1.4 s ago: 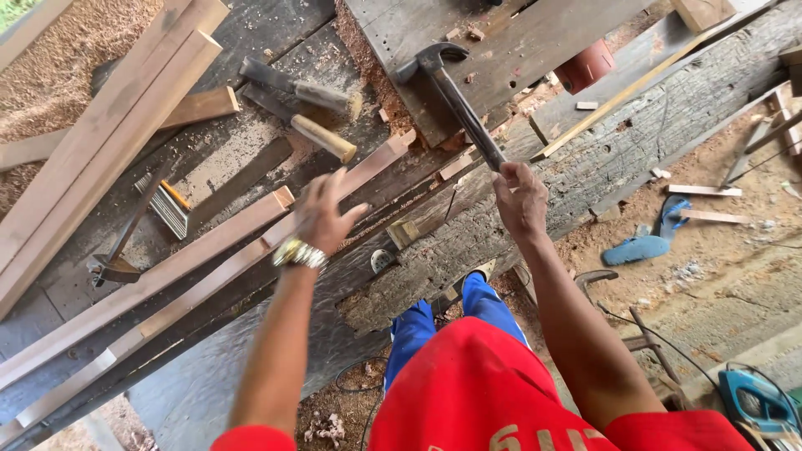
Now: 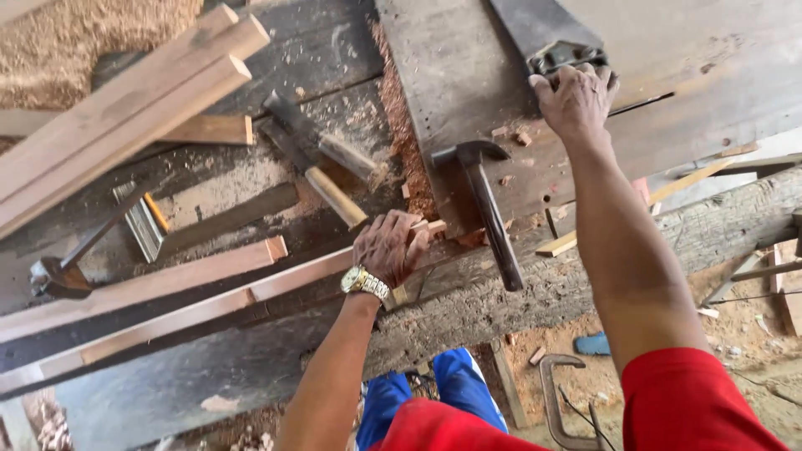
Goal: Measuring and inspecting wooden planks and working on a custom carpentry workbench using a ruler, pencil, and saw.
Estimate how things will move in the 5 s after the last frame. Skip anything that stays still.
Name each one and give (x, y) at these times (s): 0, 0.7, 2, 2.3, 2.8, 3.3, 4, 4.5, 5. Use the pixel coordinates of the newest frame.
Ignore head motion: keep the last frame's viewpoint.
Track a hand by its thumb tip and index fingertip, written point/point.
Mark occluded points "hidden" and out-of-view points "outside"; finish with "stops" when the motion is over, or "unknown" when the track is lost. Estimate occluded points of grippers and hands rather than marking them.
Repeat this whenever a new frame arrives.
long wooden plank with curved cutouts: (188, 317) (187, 329) (204, 331) (207, 331) (212, 329) (205, 337) (193, 320) (193, 318) (195, 314)
hand saw with black handle: (549, 28) (516, 276) (490, 369) (503, 397) (495, 362) (492, 360) (495, 373) (477, 340) (499, 422)
left hand: (426, 234)/(414, 221) (426, 233)/(418, 224) (433, 228)/(407, 243) (435, 230)/(414, 241) (434, 230)/(412, 241) (434, 234)/(416, 244) (425, 238)/(407, 220) (427, 246)/(409, 233) (431, 250)/(408, 230)
right hand: (540, 82)/(565, 71) (519, 335)/(552, 319) (503, 441)/(515, 404) outside/(533, 443) (503, 421)/(513, 383) (502, 416)/(511, 381) (504, 438)/(511, 403) (490, 402)/(496, 363) outside

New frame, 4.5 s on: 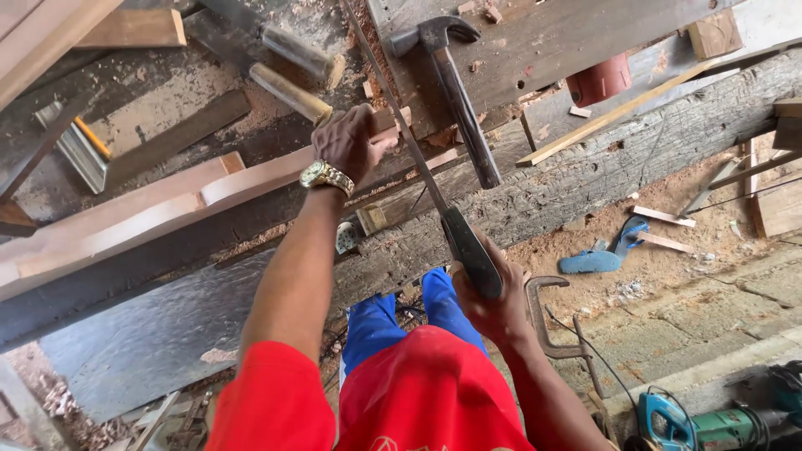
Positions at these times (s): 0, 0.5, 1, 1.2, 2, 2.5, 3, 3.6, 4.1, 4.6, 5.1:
long wooden plank with curved cutouts: (148, 223) (148, 217) (145, 218) (148, 225) (133, 226) (139, 231) (126, 226) (126, 229) (127, 224) (139, 213) (195, 219)
hand saw with black handle: (414, 148) (449, 235) (431, 193) (469, 282) (445, 154) (464, 219) (464, 150) (436, 121) (453, 202) (560, 50) outside
left hand: (390, 142)/(368, 128) (394, 144)/(368, 125) (385, 133)/(366, 122) (377, 133)/(366, 124) (383, 143)/(369, 116) (377, 142)/(362, 123) (360, 144)/(362, 118) (354, 138)/(357, 119) (373, 144)/(361, 110) (390, 145)/(363, 109) (309, 99)/(324, 80)
right hand: (462, 271)/(465, 232) (485, 348)/(491, 314) (467, 312)/(472, 281) (488, 370)/(498, 328) (448, 312)/(457, 259) (471, 370)/(470, 308) (429, 291)/(449, 233) (409, 249)/(422, 190) (451, 343)/(465, 289) (506, 210)/(524, 158) (537, 24)/outside

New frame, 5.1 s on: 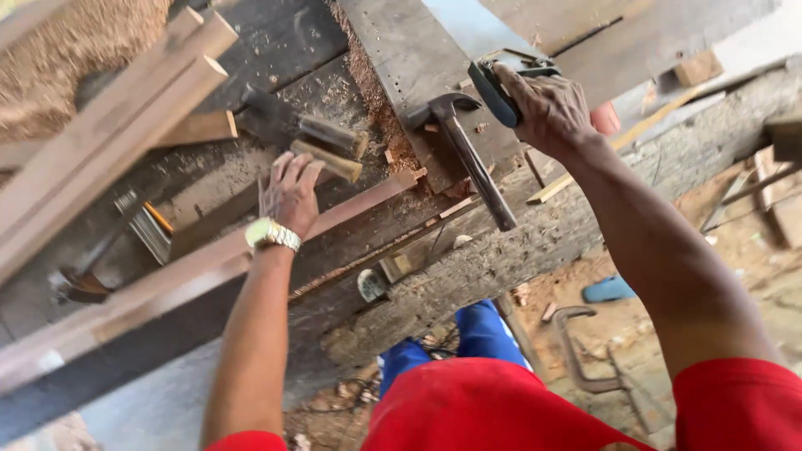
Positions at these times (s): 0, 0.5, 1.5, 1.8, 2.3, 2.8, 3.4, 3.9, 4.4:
claw hammer: (466, 155) (466, 155) (590, 259) (615, 290) (615, 293) (617, 294) stops
hand saw with black handle: (482, 38) (501, 20) (523, 104) stops
chisel with light wooden handle: (297, 147) (303, 143) (484, 190) (480, 195) (478, 194) stops
left hand: (307, 181)/(320, 163) (330, 157)/(334, 149) (506, 173)/(498, 155) (514, 177)/(500, 149) (514, 176)/(496, 150) (515, 175)/(496, 151) (512, 175)/(496, 153) stops
right hand: (514, 107)/(499, 64) (531, 90)/(510, 36) (570, 251)/(586, 235) (593, 275)/(610, 261) (593, 282)/(610, 263) (593, 286)/(611, 264) (596, 284)/(616, 263) stops

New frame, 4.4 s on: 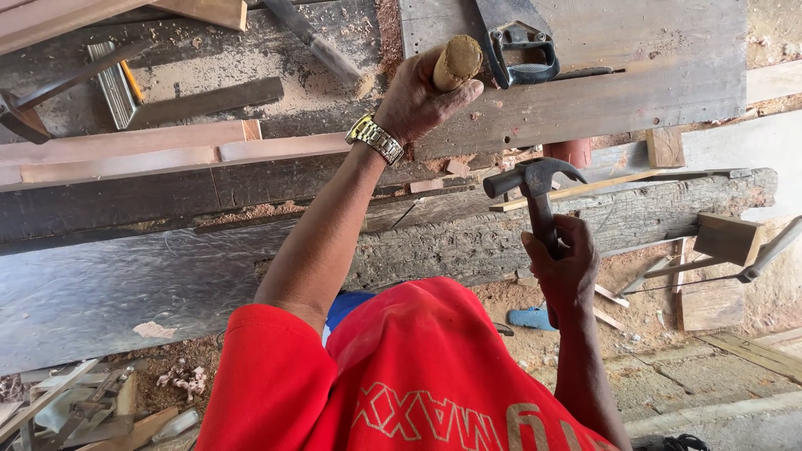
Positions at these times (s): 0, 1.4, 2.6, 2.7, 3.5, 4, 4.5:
claw hammer: (543, 223) (555, 190) (514, 140) (533, 135) (519, 137) (536, 145) (539, 145)
chisel with light wooden handle: (447, 71) (448, 95) (437, 93) (441, 83) (433, 84) stops
left hand: (480, 91)/(473, 71) (473, 118)/(469, 84) (467, 116)/(465, 90) (470, 119)/(464, 87) (462, 100)/(468, 88) (459, 113)/(460, 85) (463, 110)/(460, 88)
right hand: (525, 238)/(548, 226) (531, 206)/(561, 185) (495, 157)/(521, 98) (513, 160)/(548, 100) (499, 160)/(532, 100) (512, 166)/(548, 110) (515, 165)/(552, 109)

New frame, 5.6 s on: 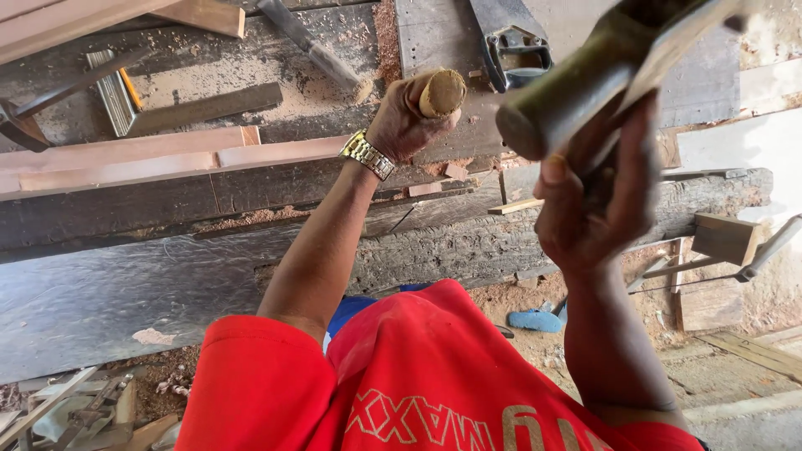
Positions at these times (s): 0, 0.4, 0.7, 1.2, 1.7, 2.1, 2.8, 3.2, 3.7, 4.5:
claw hammer: (601, 132) (505, 130) (488, 127) (489, 117) (533, 138) (565, 201) (528, 187) (475, 110) (485, 122) (485, 122)
chisel with light wooden handle: (434, 99) (425, 110) (436, 104) (424, 104) (442, 100) (397, 63) (403, 234) (361, 348) (348, 334) (263, 330)
left hand: (461, 120)/(457, 86) (452, 122)/(451, 90) (459, 115)/(456, 99) (448, 114)/(447, 95) (473, 104)/(473, 90) (432, 49)/(419, 47) (438, 237)/(430, 222) (374, 356)/(364, 361) (363, 335)/(352, 331) (308, 335)/(307, 317)
right hand: (551, 153)/(606, 96) (494, 156)/(516, 93) (482, 155)/(491, 96) (486, 152)/(500, 89) (510, 156)/(542, 103) (543, 206)/(574, 165) (509, 189)/(528, 156) (470, 113)/(467, 90) (460, 200)/(450, 183) (357, 308)/(353, 306)

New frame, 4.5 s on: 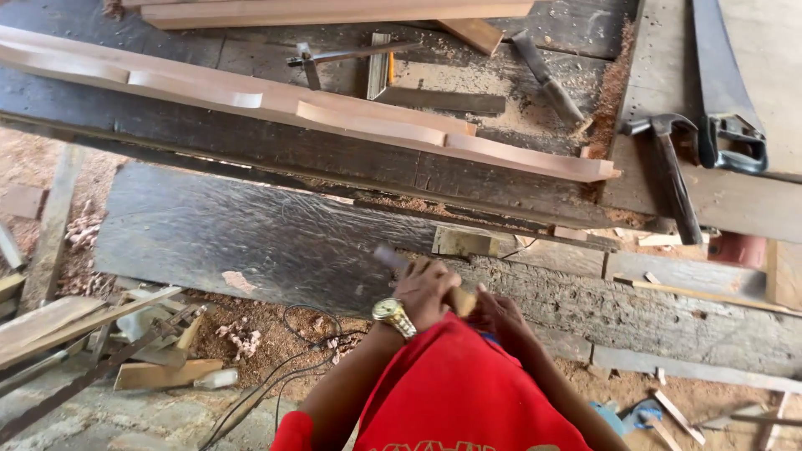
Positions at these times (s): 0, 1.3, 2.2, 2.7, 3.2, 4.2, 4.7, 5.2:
claw hammer: (673, 173) (673, 173) (673, 173) (673, 173) (654, 142) (679, 171) (731, 230) (659, 204)
chisel with light wooden handle: (424, 279) (601, 125) (592, 131) (587, 139) (579, 138) (513, 162) stops
left hand: (451, 301)/(458, 284) (665, 450)/(614, 352) (398, 194)/(391, 165) (478, 241)/(484, 227) (623, 194)/(655, 163) (552, 181)/(560, 147) (555, 170)/(554, 141) (556, 163)/(552, 138)
right hand: (484, 299)/(476, 297) (598, 137)/(604, 138) (527, 187)/(529, 187) (604, 192)/(629, 172) (647, 210)/(661, 193) (667, 187)/(679, 186) (667, 234)/(690, 234) (609, 209)/(621, 196)

